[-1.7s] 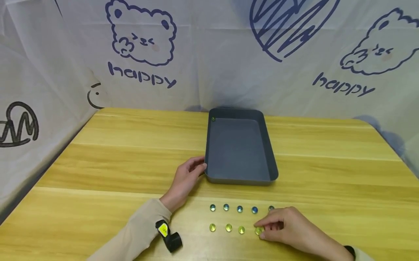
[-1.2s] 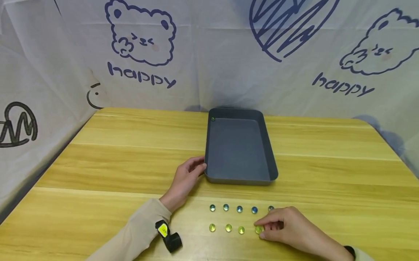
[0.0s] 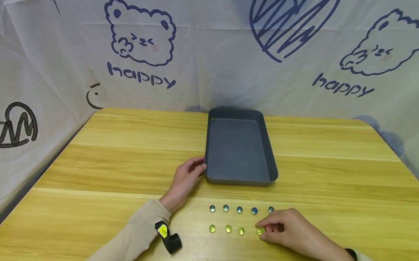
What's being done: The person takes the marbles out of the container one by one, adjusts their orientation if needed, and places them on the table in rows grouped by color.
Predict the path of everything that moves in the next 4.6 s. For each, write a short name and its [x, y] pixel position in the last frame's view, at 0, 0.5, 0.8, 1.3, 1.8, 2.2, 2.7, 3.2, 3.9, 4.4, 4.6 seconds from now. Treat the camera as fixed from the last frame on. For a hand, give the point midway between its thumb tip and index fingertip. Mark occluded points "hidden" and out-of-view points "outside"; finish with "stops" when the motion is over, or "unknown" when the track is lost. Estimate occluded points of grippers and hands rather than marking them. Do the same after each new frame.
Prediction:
right hand: [254, 228] [252, 228] [252, 228] [253, 228] [253, 226] [259, 216] [264, 195] [261, 143] [228, 106] [217, 117] [215, 118]

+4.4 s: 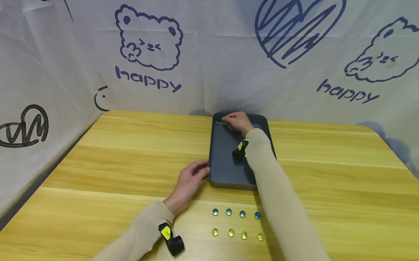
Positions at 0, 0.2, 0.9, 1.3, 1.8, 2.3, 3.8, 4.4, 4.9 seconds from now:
yellow glass marble: [217, 123] [217, 123] [216, 125] [216, 125] [216, 117] [217, 108] [235, 150] [238, 157] [250, 186]
right hand: [221, 120] [219, 122] [214, 125] [214, 126] [214, 118] [215, 109] [231, 148] [234, 156] [245, 181]

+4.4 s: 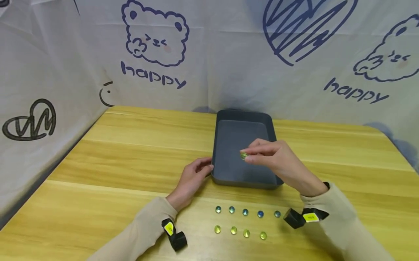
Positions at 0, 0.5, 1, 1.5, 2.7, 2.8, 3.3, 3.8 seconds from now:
yellow glass marble: [244, 155] [256, 184] [275, 210] [289, 229] [283, 236] stops
right hand: [239, 155] [250, 180] [270, 202] [284, 221] [278, 229] stops

